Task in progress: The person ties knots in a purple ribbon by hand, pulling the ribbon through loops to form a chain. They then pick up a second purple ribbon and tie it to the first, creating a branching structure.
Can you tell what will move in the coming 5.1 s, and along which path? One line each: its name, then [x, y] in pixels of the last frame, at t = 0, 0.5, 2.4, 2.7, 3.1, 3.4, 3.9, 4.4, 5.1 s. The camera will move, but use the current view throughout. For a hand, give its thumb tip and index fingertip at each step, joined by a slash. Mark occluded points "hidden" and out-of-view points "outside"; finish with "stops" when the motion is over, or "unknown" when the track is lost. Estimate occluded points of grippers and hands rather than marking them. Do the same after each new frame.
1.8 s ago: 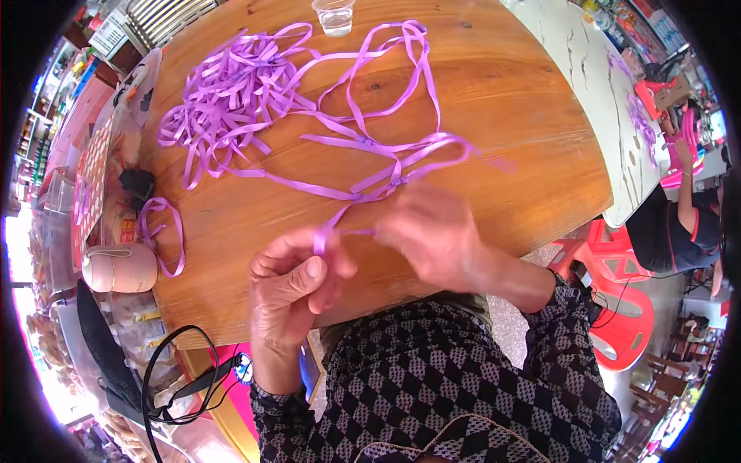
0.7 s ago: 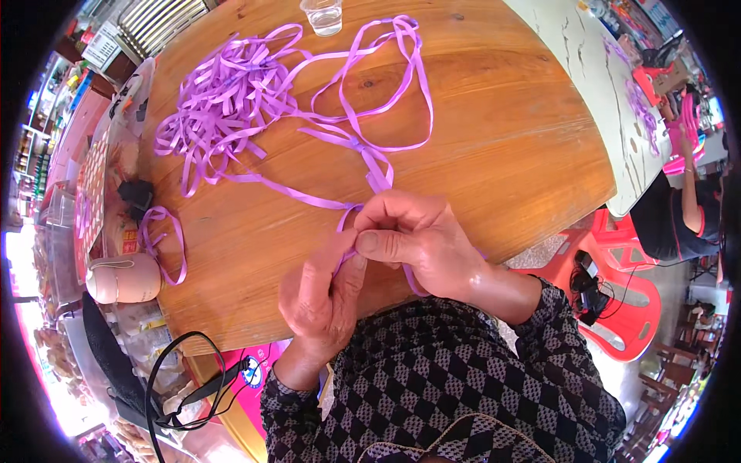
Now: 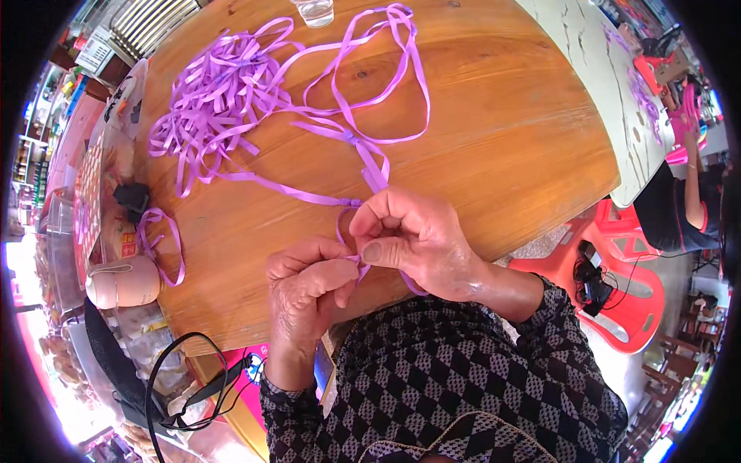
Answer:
purple ribbon strand: [359, 263] [359, 263] [358, 236] [371, 235] [386, 235] [396, 235] [385, 238] [393, 248] [392, 244]
left hand: [347, 258]/[353, 259] [352, 259]/[353, 256] [359, 243]/[357, 217] [367, 242]/[361, 232] [372, 239]/[368, 230] [379, 233]/[383, 223] [366, 239]/[366, 233] [376, 249]/[378, 234] [377, 249]/[376, 242]
right hand: [358, 252]/[357, 233] [363, 244]/[362, 233] [380, 235]/[385, 234] [389, 232]/[393, 232] [400, 240]/[401, 224] [390, 251]/[387, 215] [399, 239]/[399, 223] [395, 260]/[391, 237] [403, 246]/[405, 224]

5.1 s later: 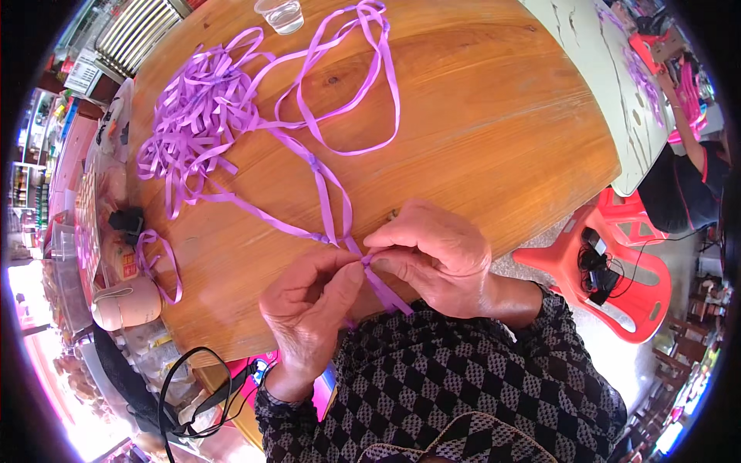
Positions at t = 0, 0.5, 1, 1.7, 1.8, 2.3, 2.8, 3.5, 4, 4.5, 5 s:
left hand: [351, 268]/[351, 259] [341, 253]/[344, 250] [345, 254]/[351, 251] [362, 270]/[359, 266] [363, 269]/[359, 265] [366, 266]/[362, 259] [361, 256]/[358, 250] [361, 267]/[361, 261] [361, 262]/[362, 262] [365, 266]/[366, 262] [364, 269]/[368, 266]
right hand: [378, 263]/[376, 242] [372, 268]/[369, 251] [365, 275]/[360, 239] [379, 275]/[378, 262] [381, 275]/[380, 263] [382, 273]/[382, 260] [379, 268]/[374, 246] [380, 262]/[381, 251] [388, 255]/[384, 254] [391, 250]/[387, 248] [395, 250]/[391, 248]

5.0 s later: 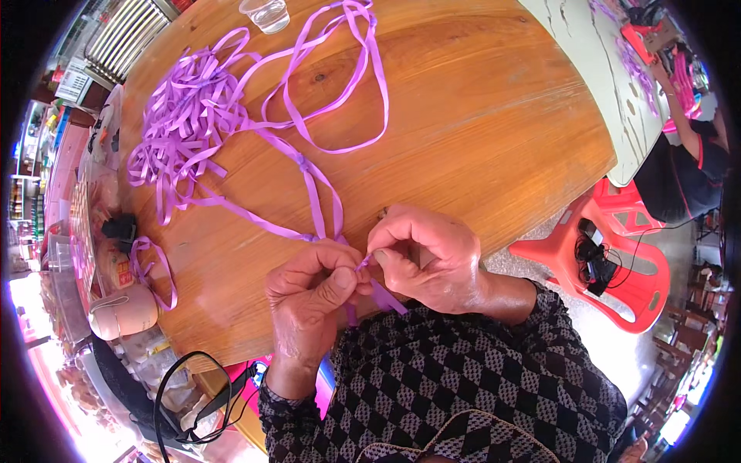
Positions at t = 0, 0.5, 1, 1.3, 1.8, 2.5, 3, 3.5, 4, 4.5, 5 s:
purple ribbon strand: [364, 264] [363, 269] [331, 251] [298, 245] [327, 220] [374, 275] [318, 223] [351, 275] stops
left hand: [352, 269]/[356, 266] [354, 269]/[353, 271] [300, 265]/[312, 270] [80, 208]/[95, 204] [137, 220]/[143, 217] [359, 267]/[359, 254] [260, 258]/[284, 234] [365, 298]/[357, 269] [342, 271]/[339, 256] [329, 272]/[340, 270] [326, 263]/[345, 256]
right hand: [384, 248]/[379, 247] [370, 286]/[360, 255] [352, 264]/[347, 250] [351, 263]/[335, 243] [426, 229]/[417, 213] [380, 263]/[376, 253] [396, 230]/[390, 223] [366, 269]/[360, 251] [358, 260]/[346, 260] [356, 279]/[355, 266] [369, 287]/[364, 264]

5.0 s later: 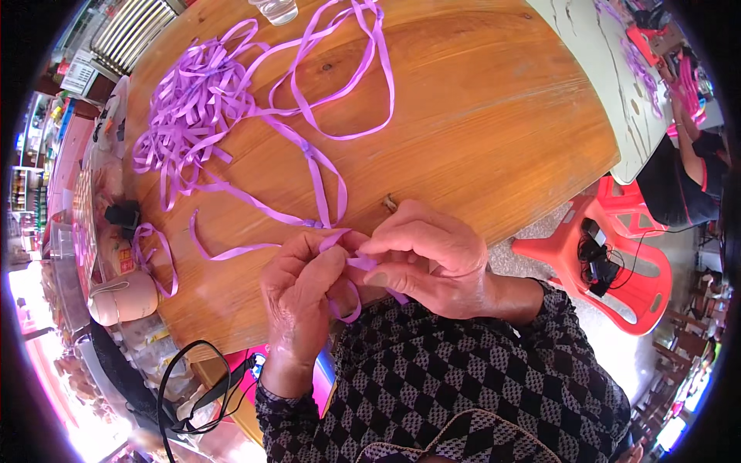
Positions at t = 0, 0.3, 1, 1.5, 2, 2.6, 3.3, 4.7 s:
purple ribbon strand: [353, 262] [353, 256] [358, 264] [308, 284] [341, 251] [345, 247] [357, 246] [362, 262]
left hand: [332, 247]/[351, 241] [330, 243]/[348, 239] [289, 228]/[324, 229] [172, 256]/[194, 249] [338, 261]/[325, 228] [341, 252]/[334, 241] [352, 254]/[349, 243] [341, 251]/[347, 246]
right hand: [375, 272]/[371, 247] [368, 265]/[374, 246] [388, 281]/[393, 267] [378, 262]/[394, 253] [363, 254]/[372, 246] [373, 221]/[371, 202] [371, 236]/[375, 236] [379, 244]/[369, 244]

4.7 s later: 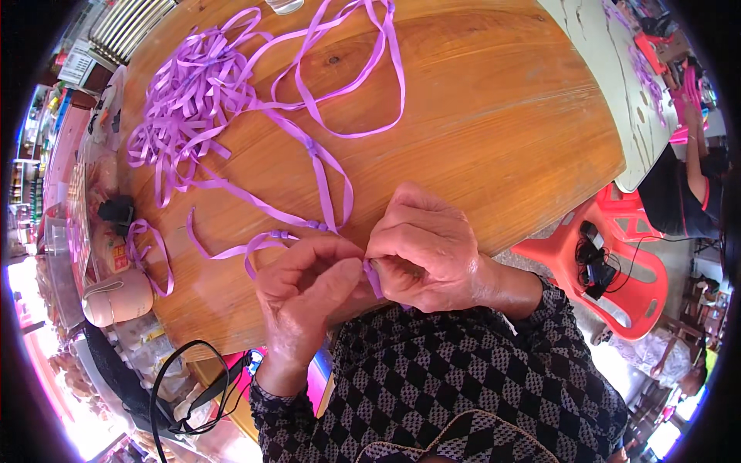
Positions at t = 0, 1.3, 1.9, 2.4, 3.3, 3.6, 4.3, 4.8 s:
left hand: [348, 257]/[354, 252] [343, 261]/[344, 252] [343, 269]/[343, 261] [352, 273]/[352, 255] [365, 282]/[361, 261] [363, 285]/[361, 266] stops
right hand: [386, 249]/[378, 250] [370, 274]/[360, 239] [370, 275]/[371, 258] [375, 275]/[377, 251] [377, 289]/[371, 255] [379, 294]/[372, 259] [384, 293]/[377, 265] [384, 291]/[379, 260]

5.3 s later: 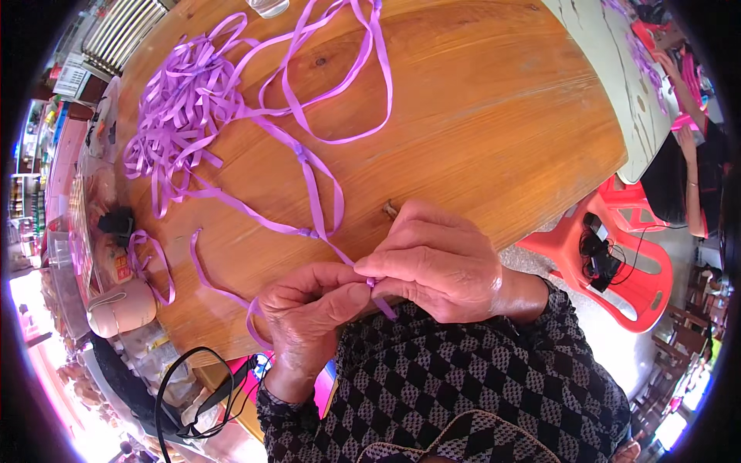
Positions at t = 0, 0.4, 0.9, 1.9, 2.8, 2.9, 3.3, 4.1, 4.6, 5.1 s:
purple ribbon strand: [370, 281] [371, 266] [362, 261] [362, 255] [364, 263] [365, 264] [365, 262] [374, 273] [352, 210] [383, 208]
left hand: [360, 287]/[356, 275] [355, 263]/[353, 260] [352, 255]/[349, 256] [352, 259]/[350, 253] [358, 263]/[355, 254] [359, 265]/[356, 259] [355, 270]/[349, 264] [365, 281]/[359, 274] [282, 261]/[279, 244] [296, 268]/[297, 254]
right hand: [378, 295]/[367, 265] [372, 279]/[361, 251] [372, 260]/[374, 244] [376, 252]/[376, 238] [370, 271]/[368, 250] [374, 264]/[375, 253] [391, 253]/[386, 243] [408, 260]/[395, 259] [496, 144]/[497, 147] [512, 138]/[508, 133]

